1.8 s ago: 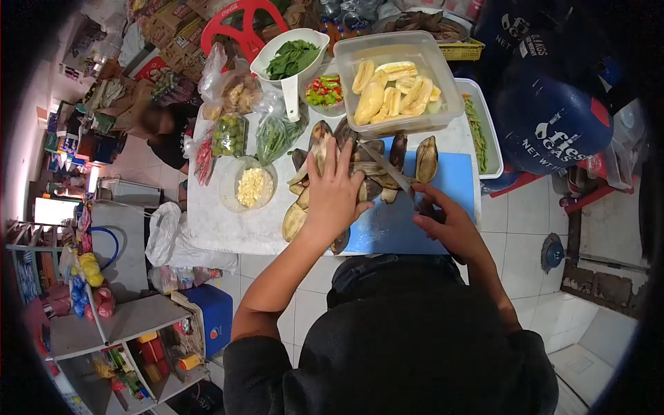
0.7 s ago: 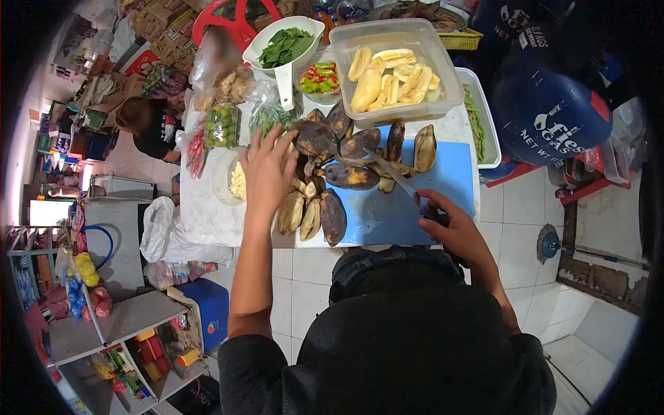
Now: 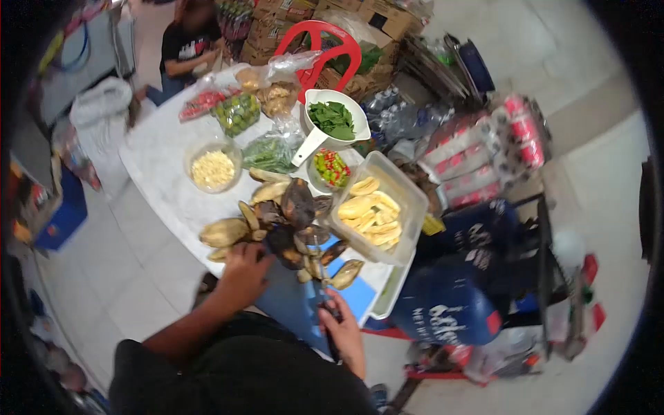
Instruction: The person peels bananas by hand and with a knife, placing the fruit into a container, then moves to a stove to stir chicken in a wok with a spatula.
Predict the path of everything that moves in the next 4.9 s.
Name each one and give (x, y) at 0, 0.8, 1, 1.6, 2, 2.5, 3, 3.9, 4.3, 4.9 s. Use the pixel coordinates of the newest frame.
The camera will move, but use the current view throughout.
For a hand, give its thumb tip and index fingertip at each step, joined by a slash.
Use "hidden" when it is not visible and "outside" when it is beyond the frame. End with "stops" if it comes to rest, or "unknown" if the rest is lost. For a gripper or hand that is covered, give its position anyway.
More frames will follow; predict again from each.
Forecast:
kitchen knife with black handle: (325, 296) (304, 274) (300, 273) (293, 277) (315, 283) (284, 274) (264, 256) (259, 254) (251, 250) (242, 248)
bunch of dark bananas with empty peels: (259, 233) (278, 227) (280, 225) (273, 228) (308, 227) (272, 223) (261, 227) (255, 223) (259, 228) (263, 241)
ripe saba banana: (252, 265) (265, 249) (264, 251) (263, 255) (289, 249) (238, 238) (237, 239) (237, 239) (242, 250) (245, 263)
ripe saba banana: (312, 257) (289, 246) (290, 247) (289, 249) (285, 247) (281, 245) (283, 260) stops
left hand: (266, 283)/(272, 257) (258, 265)/(258, 232) (256, 268)/(254, 239) (266, 271)/(250, 240) (289, 238)/(280, 212) (223, 231)/(224, 217) (233, 245)/(220, 223) (237, 245)/(228, 224) (239, 256)/(229, 236) (242, 267)/(232, 250)
right hand: (319, 311)/(329, 290) (303, 303)/(309, 281) (297, 304)/(303, 279) (294, 308)/(299, 284) (309, 306)/(317, 285) (288, 305)/(287, 285) (270, 271)/(271, 261) (266, 271)/(271, 267) (260, 270)/(266, 267) (249, 268)/(254, 262)

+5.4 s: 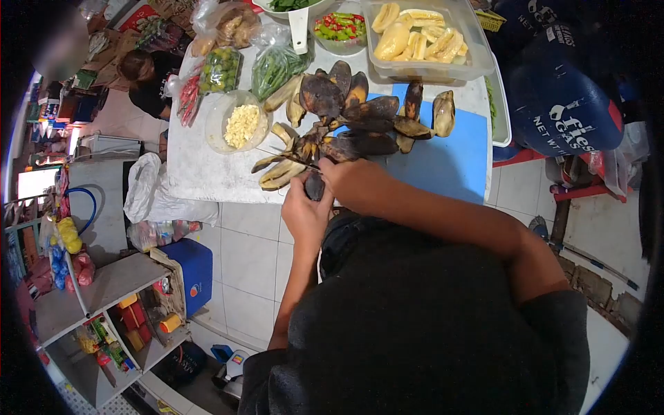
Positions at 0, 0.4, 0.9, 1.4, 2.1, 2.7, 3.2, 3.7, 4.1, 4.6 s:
kitchen knife with black handle: (311, 166) (334, 171) (336, 171) (343, 175) (395, 138) (426, 117) (435, 106) (486, 96) (461, 102) (453, 111)
ripe saba banana: (313, 186) (310, 188) (299, 193) (252, 180) (332, 116) (383, 127) (429, 156) (429, 113) (404, 134) (414, 128)
left hand: (331, 183)/(311, 176) (322, 182)/(304, 174) (314, 188)/(298, 175) (228, 214)/(217, 163) (329, 111)/(312, 94) (410, 126)/(356, 108) (450, 158)/(429, 133) (438, 141)/(393, 94) (367, 117)/(388, 112) (380, 118)/(401, 119)
right hand: (332, 186)/(333, 171) (351, 187)/(360, 181) (354, 185)/(360, 179) (357, 187)/(362, 181) (415, 118)/(379, 147) (445, 95)/(415, 159) (457, 91)/(419, 139) (508, 86)/(460, 113) (481, 100)/(441, 126) (471, 105)/(441, 139)

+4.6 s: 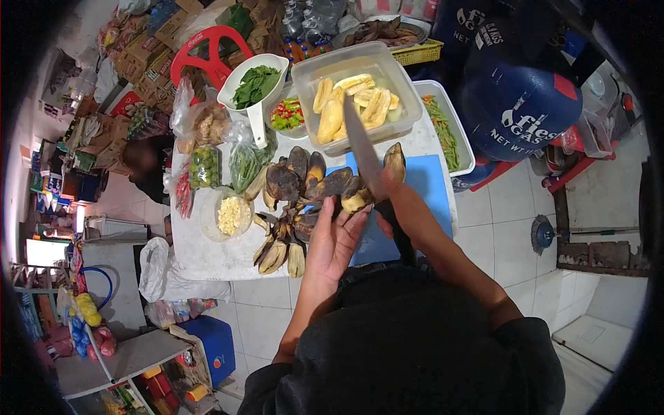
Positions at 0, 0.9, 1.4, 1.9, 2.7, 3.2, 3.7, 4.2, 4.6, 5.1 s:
kitchen knife with black handle: (373, 178) (393, 169) (406, 150) (402, 151) (358, 188) (363, 186) (345, 203) (401, 152) (390, 153) (344, 184)
ripe saba banana: (355, 197) (339, 237) (332, 233) (335, 219) (341, 199) (340, 202) (347, 230) (347, 230) (338, 219) (338, 203)
left hand: (323, 199)/(345, 192) (328, 251)/(339, 212) (335, 257)/(332, 213) (319, 215)/(343, 205) (332, 199)/(346, 193) (331, 201)/(347, 195) (337, 204)/(349, 200) (335, 205)/(350, 197) (323, 196)/(338, 188) (309, 191)/(332, 179)
right hand: (385, 168)/(372, 203) (410, 147)/(384, 190) (416, 131)/(403, 155) (402, 155)/(402, 158) (357, 218)/(361, 192) (362, 214)/(363, 193) (360, 228)/(355, 210) (393, 178)/(393, 164) (381, 172)/(385, 161) (343, 228)/(356, 191)

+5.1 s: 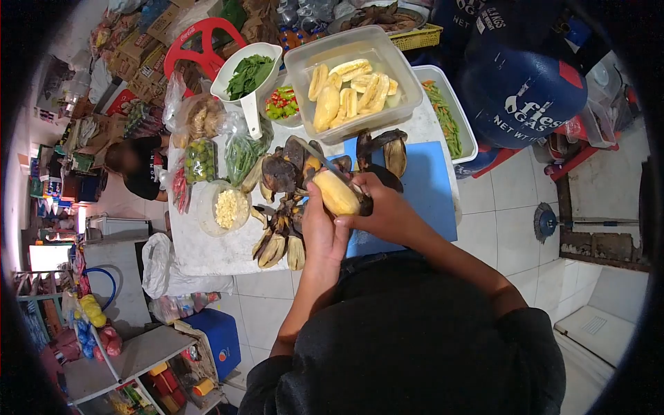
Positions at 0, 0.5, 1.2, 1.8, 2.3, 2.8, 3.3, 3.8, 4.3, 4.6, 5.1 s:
kitchen knife with black handle: (342, 174) (347, 180) (408, 157) (406, 155) (361, 174) (332, 223) (331, 221) (330, 209) (337, 207) (337, 199) (328, 206)
ripe saba banana: (336, 194) (341, 195) (384, 158) (377, 166) (330, 198) (314, 193) (320, 193) (324, 190) (316, 191) (325, 192) (317, 196)
left hand: (305, 182)/(329, 169) (315, 185)/(332, 175) (342, 185)/(340, 165) (340, 153)/(338, 137) (310, 175)/(321, 167) (296, 171)/(299, 165) (302, 172)/(305, 165) (301, 166)/(307, 161) (290, 166)/(298, 160) (302, 166)/(311, 161) (293, 173)/(301, 166)
right hand: (342, 221)/(355, 181) (341, 223)/(357, 177) (392, 165)/(381, 158) (386, 172)/(391, 152) (351, 200)/(349, 179) (350, 231)/(347, 212) (348, 234)/(349, 212) (343, 222)/(347, 201) (349, 218)/(355, 202) (344, 211)/(351, 194) (355, 235)/(350, 199)

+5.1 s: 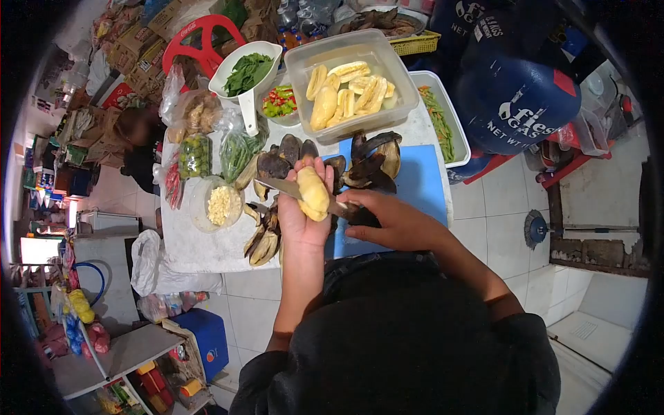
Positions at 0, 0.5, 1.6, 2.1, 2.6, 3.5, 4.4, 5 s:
kitchen knife with black handle: (324, 202) (326, 199) (337, 180) (367, 164) (377, 159) (428, 126) (386, 192) (368, 194)
ripe saba banana: (312, 193) (317, 193) (333, 194) (355, 189) (358, 193) (353, 115) (359, 85) (359, 85)
left hand: (289, 169)/(298, 163) (296, 171)/(300, 163) (309, 173)/(324, 157) (341, 174)/(357, 163) (355, 187)/(360, 163) (358, 96)/(363, 84) (242, 201)/(245, 191) (331, 222)/(324, 194)
right hand: (350, 231)/(345, 196) (350, 226)/(344, 195) (355, 207)/(354, 182) (395, 191)/(381, 158) (407, 183)/(388, 151) (446, 163)/(454, 119) (399, 225)/(399, 184) (383, 228)/(377, 190)

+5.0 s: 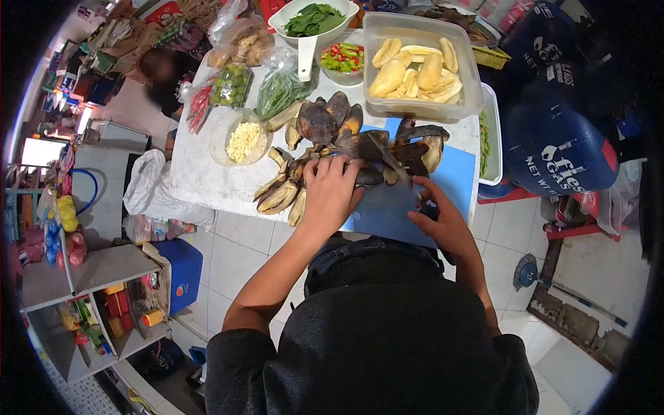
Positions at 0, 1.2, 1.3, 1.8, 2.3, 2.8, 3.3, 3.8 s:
kitchen knife with black handle: (407, 178) (379, 174) (365, 181) (361, 185) (358, 184) (325, 172) (326, 175) (343, 191)
bunch of dark bananas with empty peels: (299, 178) (330, 183) (328, 184) (322, 180) (325, 175) (311, 172) (305, 174) (327, 183)
ripe saba banana: (358, 174) (294, 160) (295, 168) (322, 194) (329, 187) (323, 191) (319, 191) (310, 200)
left hand: (359, 193)/(363, 163) (281, 156)/(261, 142) (284, 171)/(265, 150) (325, 205)/(308, 191) (337, 196)/(316, 179) (328, 197)/(315, 187) (327, 195)/(315, 181) (319, 200)/(311, 183)
right hand: (410, 217)/(416, 178) (383, 185)/(377, 167) (369, 191)/(363, 172) (364, 194)/(359, 187) (362, 188)/(366, 186) (331, 183)/(341, 182) (329, 189)/(338, 184) (348, 205)/(356, 201)

